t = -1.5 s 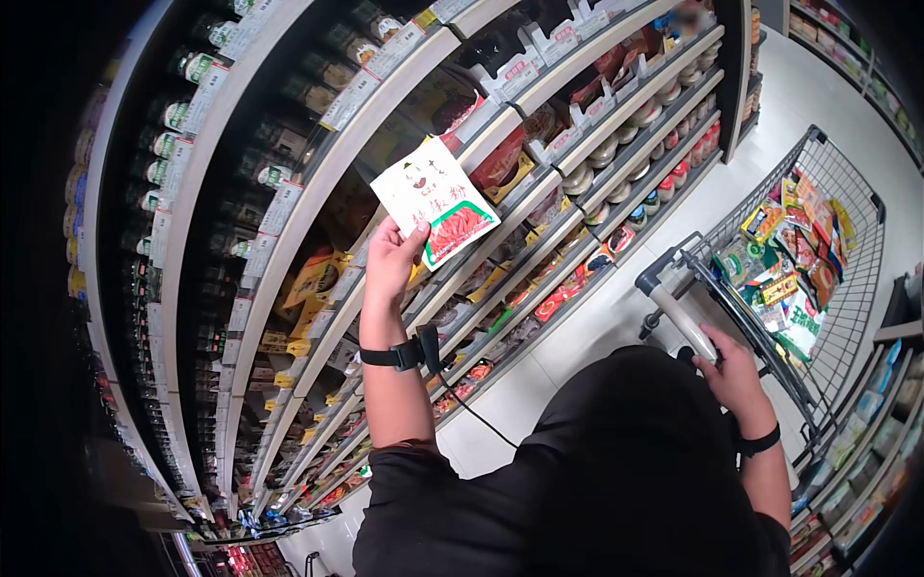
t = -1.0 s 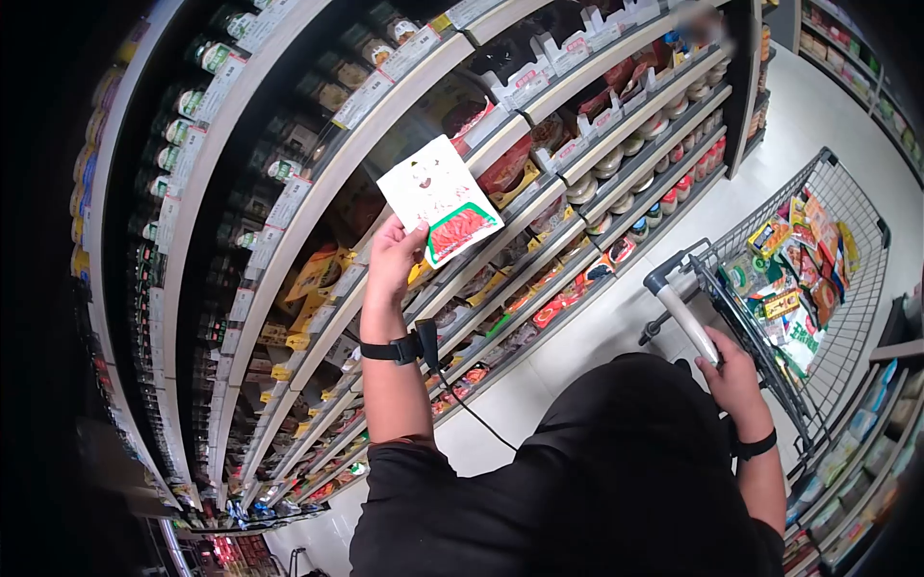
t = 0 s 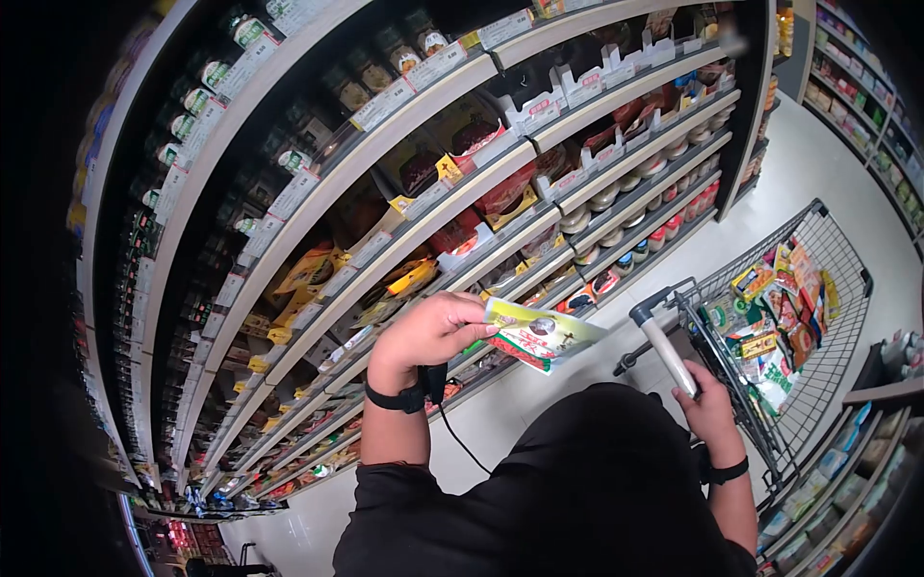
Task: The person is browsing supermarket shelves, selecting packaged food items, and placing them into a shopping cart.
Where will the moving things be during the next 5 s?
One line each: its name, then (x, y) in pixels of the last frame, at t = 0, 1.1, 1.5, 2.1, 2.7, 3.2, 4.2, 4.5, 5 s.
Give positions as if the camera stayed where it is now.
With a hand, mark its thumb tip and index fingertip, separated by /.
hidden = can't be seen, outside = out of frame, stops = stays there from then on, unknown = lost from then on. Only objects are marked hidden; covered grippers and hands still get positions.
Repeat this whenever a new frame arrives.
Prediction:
white chili powder packet: (540, 335) (499, 359) (505, 356) (520, 356) (585, 346) (640, 342) (671, 334) (678, 331) (659, 330)
wire shopping cart: (768, 325) (753, 334) (758, 336) (771, 334) (807, 333) (829, 340) (839, 348) stops
left hand: (493, 333)/(502, 327) (470, 370)/(467, 371) (483, 375)/(476, 377) (501, 371)/(501, 370) (571, 361)/(571, 360) (627, 365)/(625, 360) (660, 353)/(644, 358) (665, 348)/(649, 358) (641, 345)/(632, 345)
right hand: (677, 392)/(688, 363) (668, 392)/(682, 366) (667, 393)/(681, 368) (676, 399)/(685, 367) (711, 418)/(713, 396) (741, 429)/(740, 413) (764, 430)/(759, 438) (763, 427)/(756, 433) (759, 424)/(752, 428)

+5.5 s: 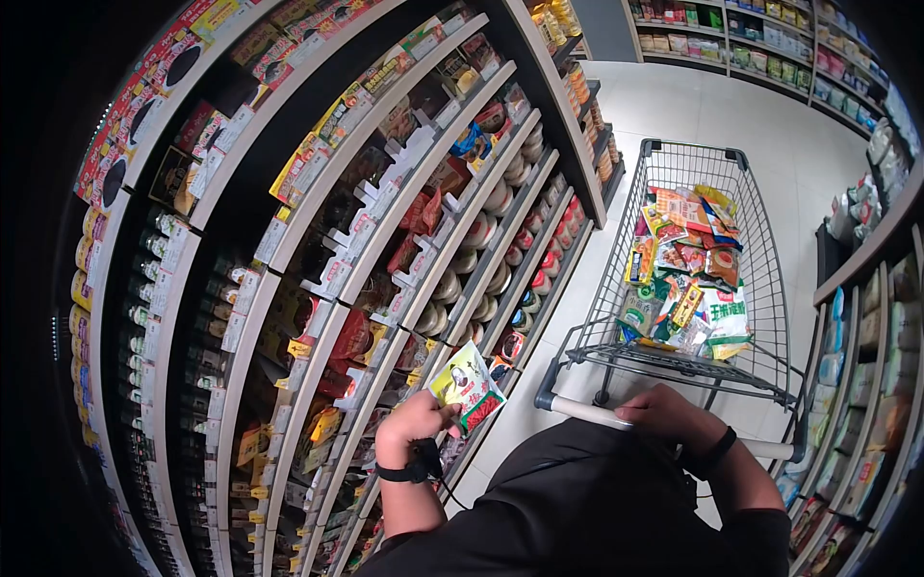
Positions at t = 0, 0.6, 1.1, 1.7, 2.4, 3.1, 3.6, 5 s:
white chili powder packet: (468, 388) (464, 393) (454, 385) (428, 415) (403, 480) (359, 528) (357, 540) (355, 540)
wire shopping cart: (684, 276) (683, 280) (677, 280) (670, 291) (667, 293) (667, 307) (658, 308) (646, 306)
left hand: (459, 406)/(455, 417) (455, 411)/(451, 424) (447, 395)/(449, 409) (419, 429)/(428, 440) (400, 495)/(408, 505) (359, 538)/(370, 543) (358, 550)/(370, 558) (353, 548)/(363, 553)
right hand: (622, 414)/(628, 422) (617, 416)/(626, 420) (608, 415)/(618, 422) (606, 412)/(616, 418) (582, 421)/(613, 408) (601, 433)/(623, 421) (592, 423)/(611, 420) (547, 401)/(569, 382)

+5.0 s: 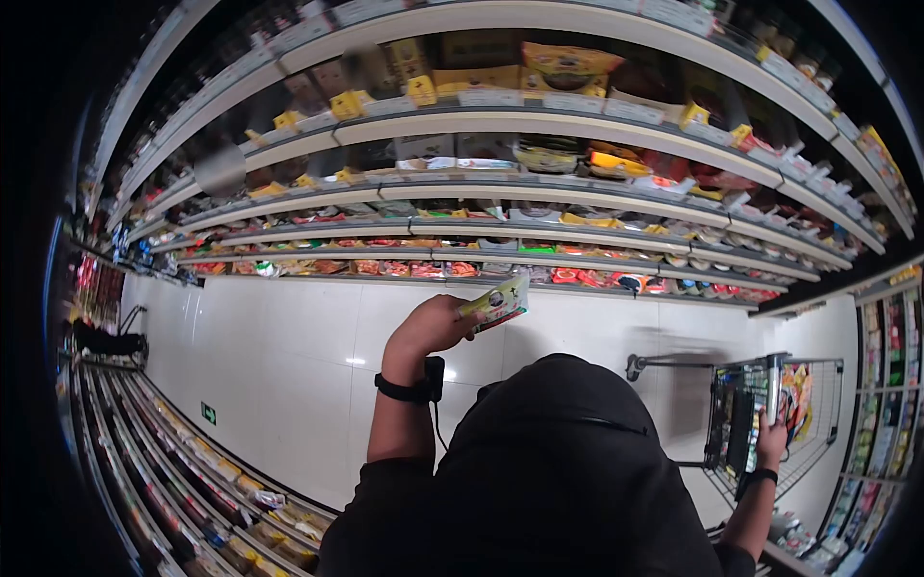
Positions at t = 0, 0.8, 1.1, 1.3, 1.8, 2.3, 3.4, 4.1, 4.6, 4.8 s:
white chili powder packet: (497, 304) (705, 322) (773, 316) (774, 301) (782, 290) (785, 335) (711, 324) (616, 332) (533, 429) (495, 443)
wire shopping cart: (774, 415) (791, 412) (797, 414) (807, 409) (807, 409) (807, 409) (797, 406) (772, 405) (749, 426) (738, 434)
left hand: (483, 313)/(472, 325) (700, 331)/(677, 342) (771, 327)/(751, 336) (773, 301)/(760, 315) (784, 280)/(775, 295) (788, 334)/(773, 341) (708, 325)/(686, 335) (595, 336)/(584, 331) (518, 429)/(508, 423) (481, 445)/(470, 442)
right hand: (764, 410)/(773, 415) (786, 423)/(791, 423) (803, 428)/(799, 428) (807, 431)/(803, 432) (816, 432)/(811, 434) (821, 429)/(816, 431) (791, 418)/(789, 419) (757, 403)/(752, 417) (704, 434)/(713, 424) (680, 453)/(691, 442)

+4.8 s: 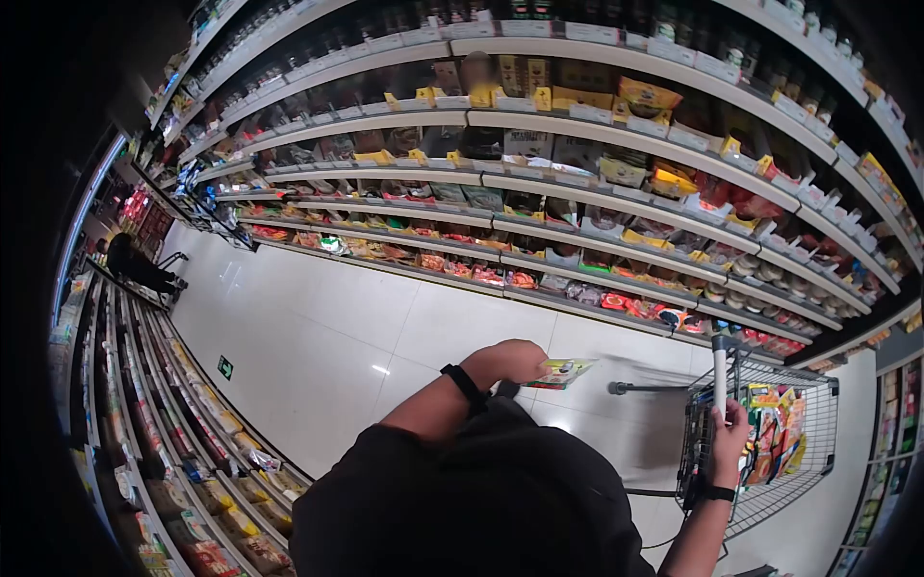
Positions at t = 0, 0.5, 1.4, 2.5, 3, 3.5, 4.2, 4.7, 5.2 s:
white chili powder packet: (560, 374) (434, 316) (352, 275) (344, 278) (344, 280) (346, 280) (350, 282) (343, 283) (343, 283)
wire shopping cart: (761, 433) (712, 438) (626, 423) (606, 396) (568, 394) (571, 405) (548, 397) stops
left hand: (549, 371)/(535, 373) (426, 307)/(429, 307) (344, 258)/(355, 251) (334, 262)/(347, 257) (335, 266)/(347, 260) (334, 272)/(350, 258) (343, 267)/(358, 256) (336, 267)/(349, 255) (336, 266)/(349, 255)
right hand: (716, 410)/(725, 402) (658, 424)/(664, 428) (539, 398)/(559, 415) (536, 392)/(562, 402) (511, 388)/(545, 376) (539, 385)/(561, 385) (258, 325)/(270, 254) (170, 364)/(167, 285) (185, 317)/(144, 294)

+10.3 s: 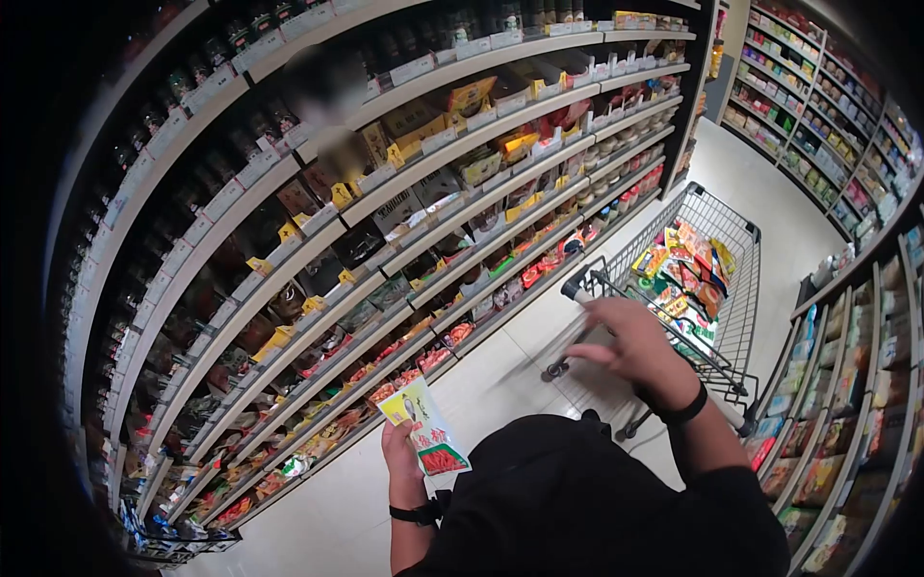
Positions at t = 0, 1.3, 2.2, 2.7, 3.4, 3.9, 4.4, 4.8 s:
white chili powder packet: (424, 427) (560, 216) (624, 174) (595, 162) (484, 111) (485, 111) (482, 118) (476, 116)
wire shopping cart: (676, 288) (709, 227) (723, 202) (706, 196) (686, 199) (679, 197) (669, 184) (668, 185)
left hand: (407, 423)/(405, 403) (545, 215)/(539, 206) (614, 176)/(609, 168) (588, 169)/(588, 158) (480, 117)/(480, 109) (471, 123)/(474, 116) stops
right hand: (573, 351)/(596, 324) (702, 294)/(709, 290) (722, 252)/(727, 247) (720, 252)/(726, 247) (720, 255)/(723, 253) (705, 243)/(711, 244) (694, 230)/(701, 228) (690, 227)/(697, 225)

